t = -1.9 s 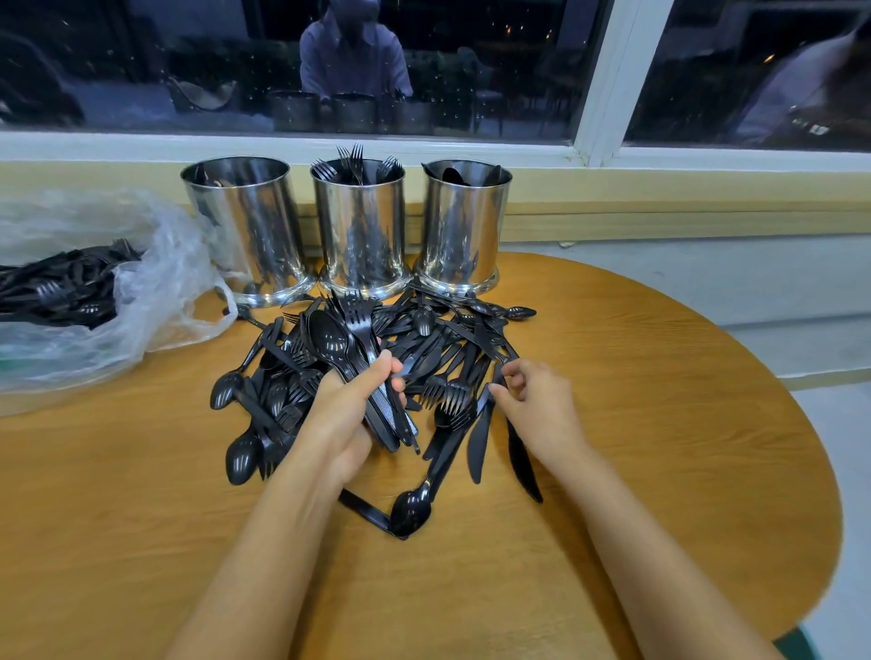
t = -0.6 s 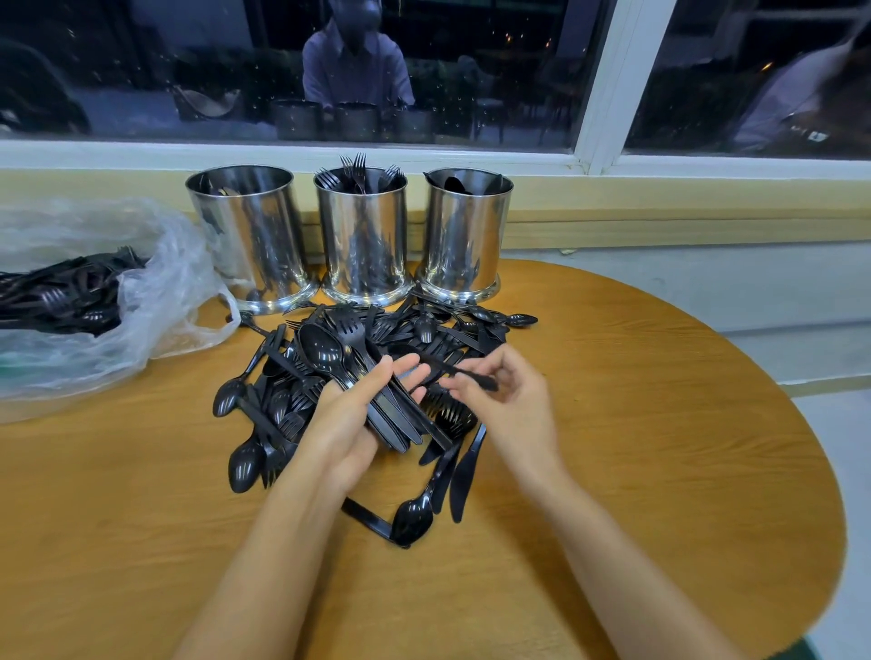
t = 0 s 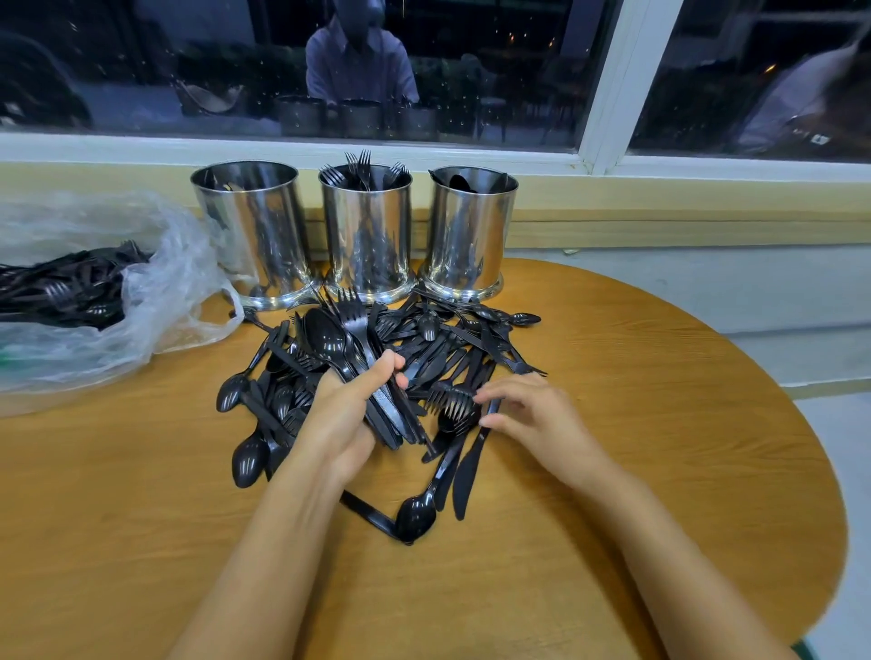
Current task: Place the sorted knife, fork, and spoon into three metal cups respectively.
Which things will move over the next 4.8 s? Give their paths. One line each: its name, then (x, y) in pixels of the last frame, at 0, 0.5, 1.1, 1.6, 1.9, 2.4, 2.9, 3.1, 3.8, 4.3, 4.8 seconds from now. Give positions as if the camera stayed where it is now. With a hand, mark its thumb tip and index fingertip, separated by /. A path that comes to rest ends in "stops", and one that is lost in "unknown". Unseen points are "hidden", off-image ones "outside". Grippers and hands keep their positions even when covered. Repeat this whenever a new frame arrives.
bundle of black plastic cutlery: (362, 374) (363, 380) (291, 444) (287, 457) (220, 437) (185, 458) (272, 399) (271, 388) (250, 347) (224, 344) (222, 338)
bunch of black plastic knives: hidden hidden hidden hidden hidden hidden hidden hidden (310, 362) (349, 277) (319, 266)
black plastic knife: (472, 460) (483, 469) (502, 481) (349, 553) hidden hidden hidden hidden hidden hidden hidden
black plastic spoon: hidden hidden hidden hidden hidden (365, 416) (299, 369) (293, 367) hidden hidden hidden
left hand: (393, 355)/(402, 361) (393, 359)/(398, 351) (333, 413)/(343, 413) (325, 431)/(344, 421) (262, 410)/(266, 421) (233, 425)/(232, 427) (278, 347)/(311, 373) (283, 334)/(323, 361) (284, 317)/(289, 311) (261, 326)/(272, 334) (273, 326)/(284, 338)
right hand: (477, 420)/(468, 394) (500, 436)/(487, 424) (526, 426)/(530, 430) (373, 453)/(384, 467) (405, 428)/(404, 438) (391, 387)/(382, 391) (294, 315)/(294, 311) (277, 320)/(278, 311) (255, 293)/(275, 314) (308, 215)/(322, 234) (254, 222)/(285, 241)

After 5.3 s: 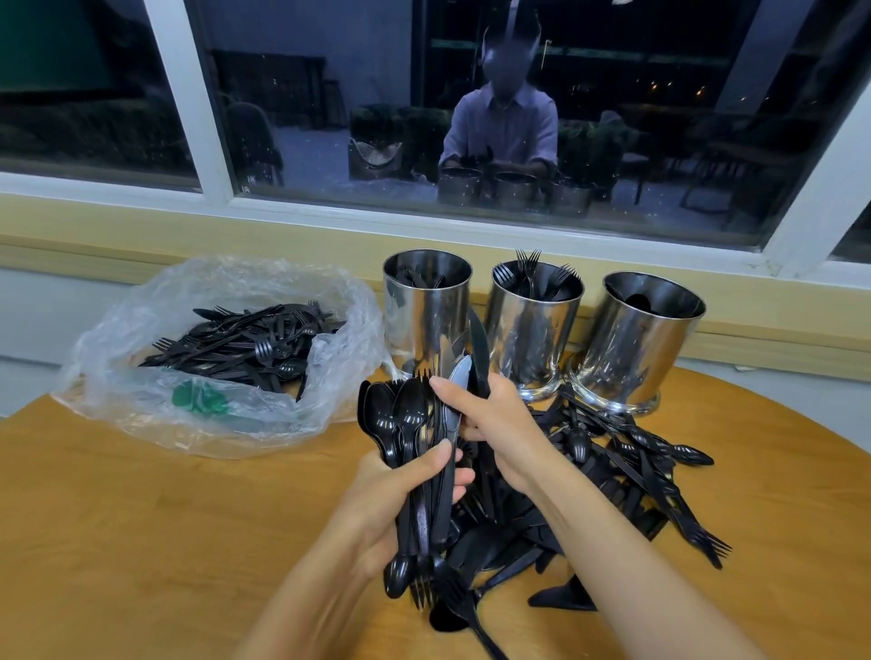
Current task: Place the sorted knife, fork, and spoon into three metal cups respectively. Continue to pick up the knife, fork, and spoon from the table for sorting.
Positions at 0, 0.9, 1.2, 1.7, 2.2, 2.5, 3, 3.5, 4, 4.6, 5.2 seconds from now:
bundle of black plastic cutlery: (415, 460) (341, 362) (355, 335) (385, 374) (417, 457) (439, 467) (454, 420) (456, 419) (461, 413) (438, 371) (473, 320)
bunch of black plastic knives: (476, 395) (472, 191) (415, 257) (402, 271) stops
bunch of black plastic forks: hidden hidden hidden hidden (558, 373) (483, 421) (502, 390) (489, 401) (499, 408) (601, 265) (519, 281)
left hand: (454, 445)/(459, 447) (374, 343)/(384, 345) (387, 316)/(399, 316) (428, 360)/(445, 357) (472, 442)/(485, 449) (509, 472)/(516, 488) (467, 429)/(476, 443) (474, 416)/(489, 415) (486, 410)/(497, 405) (454, 373)/(473, 385) (489, 330)/(503, 345)
right hand: (429, 379)/(432, 383) (472, 136)/(459, 157) (387, 244)/(403, 259) (392, 315)/(394, 329) (524, 298)/(529, 321) (438, 422)/(455, 428) (472, 354)/(463, 377) (482, 367)/(485, 385) (473, 365)/(479, 374) (606, 203)/(609, 228) (504, 272)/(533, 281)

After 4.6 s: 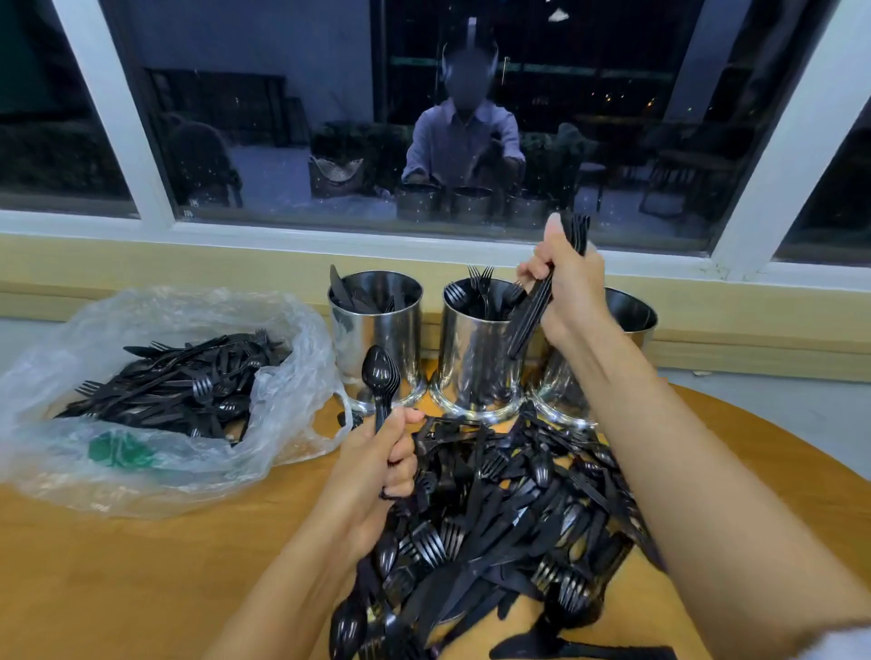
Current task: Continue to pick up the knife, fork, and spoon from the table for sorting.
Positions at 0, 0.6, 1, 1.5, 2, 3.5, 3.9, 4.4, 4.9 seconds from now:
bundle of black plastic cutlery: (382, 406) (417, 347) (482, 391) (650, 250) (586, 309) hidden hidden hidden hidden
bunch of black plastic forks: (547, 283) (471, 300) (481, 297) stops
bundle of black plastic cutlery: hidden hidden hidden hidden hidden hidden (491, 486) (505, 544) (387, 563)
left hand: (399, 407)/(421, 417) (434, 357)/(452, 372) (503, 406)/(514, 422) (525, 407)/(532, 403) (562, 437)/(561, 425) (433, 472)/(438, 455) (476, 497)/(476, 468) (511, 573)/(533, 603) (443, 553)/(461, 561)
right hand: (546, 220)/(551, 246) (454, 291)/(486, 299) (485, 346)/(469, 348) (673, 211)/(660, 212) (604, 304)/(611, 273) (538, 456)/(526, 459) (520, 451)/(519, 428) (519, 492)/(512, 499) (443, 503)/(437, 482)

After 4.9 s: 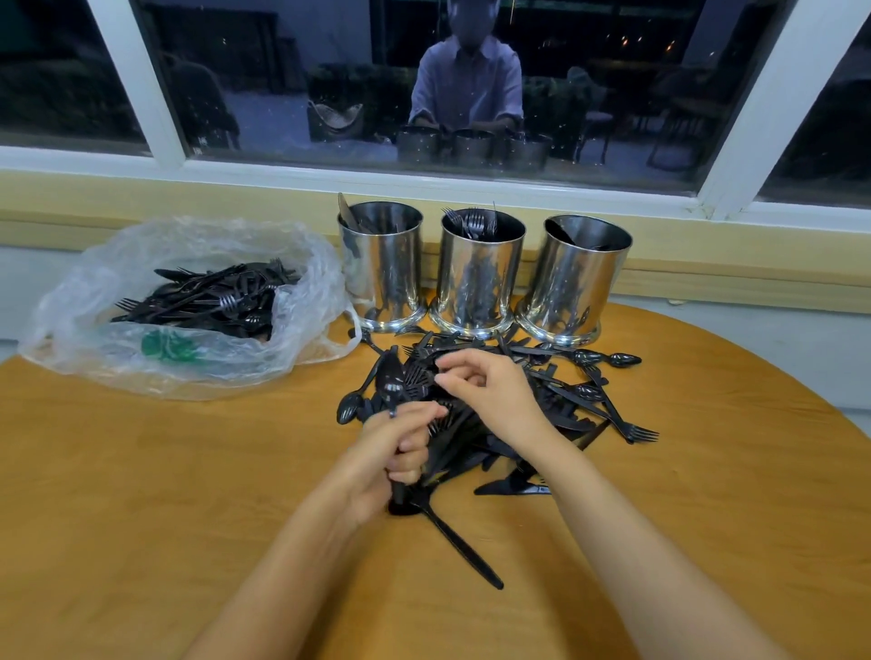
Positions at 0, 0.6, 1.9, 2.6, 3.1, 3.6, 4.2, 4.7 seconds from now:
bundle of black plastic cutlery: (393, 415) (341, 399) (397, 380) (400, 384) (378, 384) stops
black plastic knife: hidden hidden (524, 323) (412, 374) (390, 359) (387, 370) (395, 372) hidden
black plastic knife: hidden hidden hidden hidden (461, 342) (502, 348) (430, 352) (383, 368)
left hand: (437, 408)/(450, 415) (365, 385)/(385, 385) (421, 363)/(439, 361) (406, 363)/(431, 366) (392, 366)/(411, 359) (390, 372)/(407, 363) stops
right hand: (437, 376)/(433, 362) (456, 356)/(447, 344) (522, 291)/(512, 280) (478, 398)/(474, 400) (489, 349)/(475, 344) (527, 326)/(528, 323) (454, 388)/(451, 386) (441, 387)/(440, 386)

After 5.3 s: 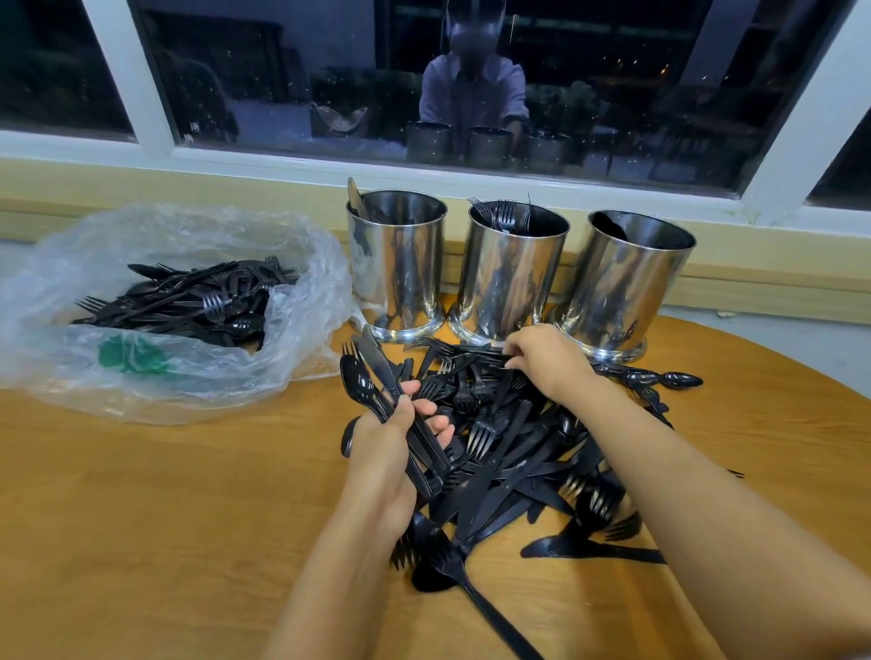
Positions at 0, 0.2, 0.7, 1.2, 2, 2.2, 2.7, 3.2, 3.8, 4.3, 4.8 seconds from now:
bundle of black plastic cutlery: (396, 412) (396, 413) (416, 416) (421, 413) (383, 402) (378, 401) (388, 409) (397, 414) (406, 408) (285, 374) (278, 386)
black plastic fork: (476, 350) (489, 316) (484, 362) (450, 380) hidden hidden hidden hidden hidden hidden hidden
black plastic fork: hidden hidden hidden hidden hidden hidden (467, 339) (485, 297) (417, 397) hidden hidden
left hand: (405, 397)/(424, 385) (408, 396)/(427, 384) (431, 393)/(448, 387) (431, 387)/(455, 381) (385, 383)/(408, 375) (382, 383)/(405, 375) (391, 386)/(415, 379) (405, 390)/(425, 382) (420, 389)/(439, 389) (293, 357)/(316, 356) (281, 361)/(301, 359)
right hand: (510, 357)/(508, 352) (514, 325)/(517, 325) (511, 405)/(501, 380) (495, 402)/(496, 397) (471, 334)/(466, 328) (471, 345)/(468, 336) (494, 342)/(488, 338) (504, 304)/(496, 299) (442, 432)/(438, 421) (406, 381)/(396, 371) (384, 402)/(379, 399)

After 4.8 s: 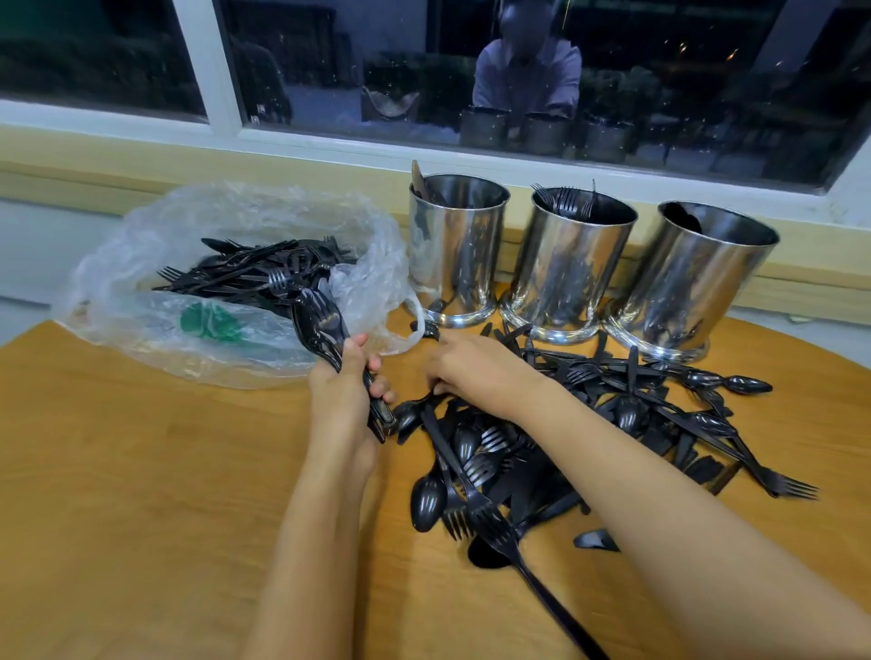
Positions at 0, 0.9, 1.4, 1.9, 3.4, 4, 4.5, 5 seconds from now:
bundle of black plastic cutlery: (344, 359) (364, 362) (432, 378) (447, 381) (428, 373) (434, 368) (465, 388) (481, 389)
black plastic spoon: hidden (465, 373) (531, 334) (453, 385) hidden hidden hidden hidden
black plastic spoon: hidden hidden hidden hidden (479, 334) (455, 352) hidden hidden
left hand: (348, 335)/(366, 335) (369, 340)/(389, 338) (439, 353)/(460, 356) (468, 345)/(474, 372) (457, 331)/(455, 357) (467, 331)/(466, 371) (487, 366)/(501, 388) (520, 386)/(506, 406)
right hand: (438, 383)/(432, 380) (474, 384)/(486, 387) (548, 366)/(530, 337) (472, 411)/(468, 408) (507, 370)/(508, 358) (482, 391)/(488, 387) (477, 331)/(470, 301) (459, 347)/(454, 334)

